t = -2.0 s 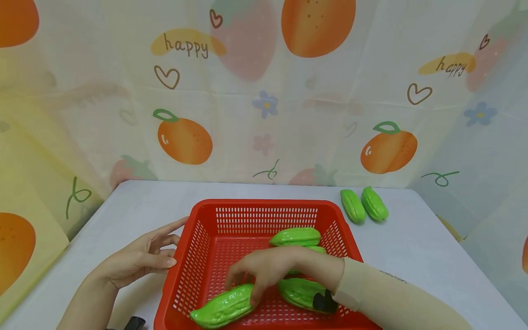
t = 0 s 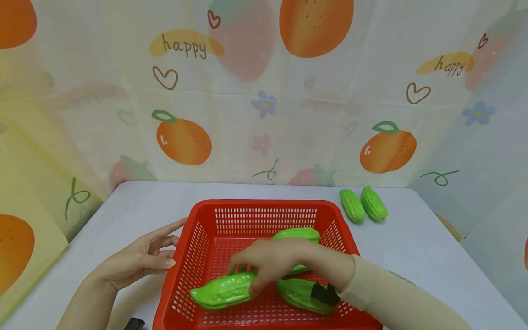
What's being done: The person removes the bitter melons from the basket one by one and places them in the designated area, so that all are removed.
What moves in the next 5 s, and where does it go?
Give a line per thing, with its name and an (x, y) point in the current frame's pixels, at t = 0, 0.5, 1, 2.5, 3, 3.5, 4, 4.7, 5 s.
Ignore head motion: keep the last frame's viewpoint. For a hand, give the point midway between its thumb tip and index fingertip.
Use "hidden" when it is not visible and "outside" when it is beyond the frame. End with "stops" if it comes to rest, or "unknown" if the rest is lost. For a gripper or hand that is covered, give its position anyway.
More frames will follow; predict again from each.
green bitter melon: (226, 291) (228, 272) (232, 252) (277, 184) (291, 174) (305, 169) (323, 165) (345, 170) (355, 174)
right hand: (236, 284) (239, 268) (242, 248) (281, 187) (295, 178) (308, 174) (325, 171) (346, 174) (355, 177)

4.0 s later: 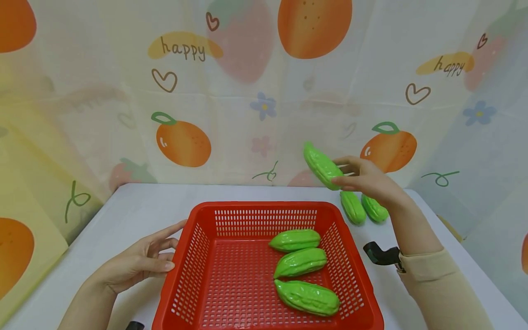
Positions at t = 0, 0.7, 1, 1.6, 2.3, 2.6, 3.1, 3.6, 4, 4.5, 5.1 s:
green bitter melon: (323, 167) (345, 172) (355, 175) (370, 180) (390, 188) (393, 194) (395, 202) stops
right hand: (325, 173) (346, 175) (355, 178) (370, 183) (391, 191) (396, 199) (398, 205) (400, 207) stops

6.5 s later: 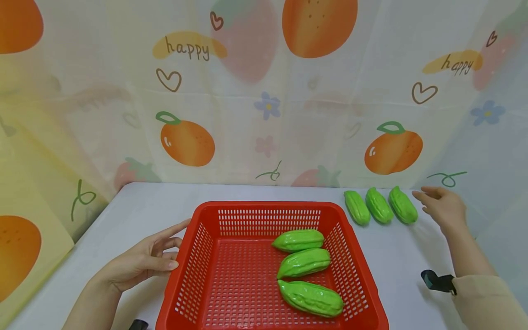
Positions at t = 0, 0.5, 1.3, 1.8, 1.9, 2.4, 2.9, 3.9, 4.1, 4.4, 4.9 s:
right hand: (413, 190) (393, 183) (361, 190) (336, 206) (332, 211) (309, 241) (297, 267) (290, 289) (291, 294) (295, 300) (296, 302)

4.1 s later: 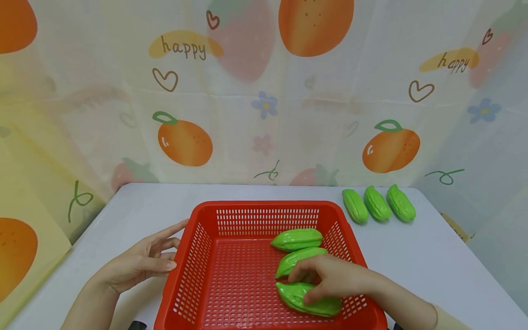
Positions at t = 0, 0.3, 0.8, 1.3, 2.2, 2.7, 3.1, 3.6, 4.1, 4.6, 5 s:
green bitter melon: (309, 299) (309, 300) (309, 301) (306, 299) (301, 290) (299, 281) (300, 271) (305, 262) (320, 247) (336, 242) (347, 239)
right hand: (290, 293) (293, 299) (295, 302) (293, 299) (285, 286) (283, 276) (285, 263) (291, 250) (310, 237) (327, 231) (339, 227)

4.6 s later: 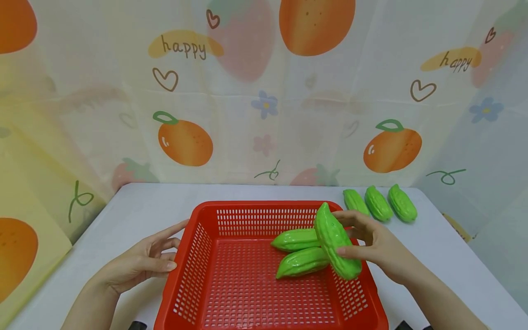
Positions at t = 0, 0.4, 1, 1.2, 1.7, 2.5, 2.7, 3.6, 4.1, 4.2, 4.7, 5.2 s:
green bitter melon: (337, 243) (348, 240) (362, 233) (366, 231) (371, 232) (380, 246) (381, 248) (379, 250) stops
right hand: (328, 232) (340, 227) (356, 215) (361, 209) (366, 211) (369, 229) (371, 231) (368, 234) (368, 237) stops

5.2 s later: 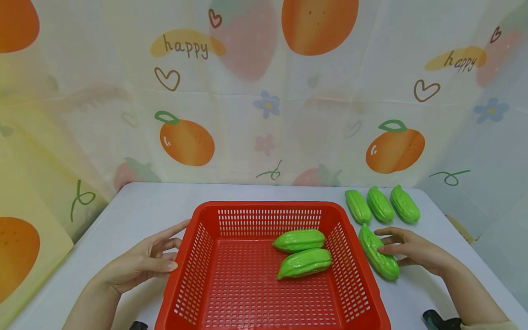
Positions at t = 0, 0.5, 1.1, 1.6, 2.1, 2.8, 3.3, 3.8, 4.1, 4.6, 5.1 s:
right hand: (371, 240) (373, 237) (373, 224) (370, 220) (360, 220) (343, 225) (323, 234) (305, 241) (298, 244) (292, 249) (290, 257)

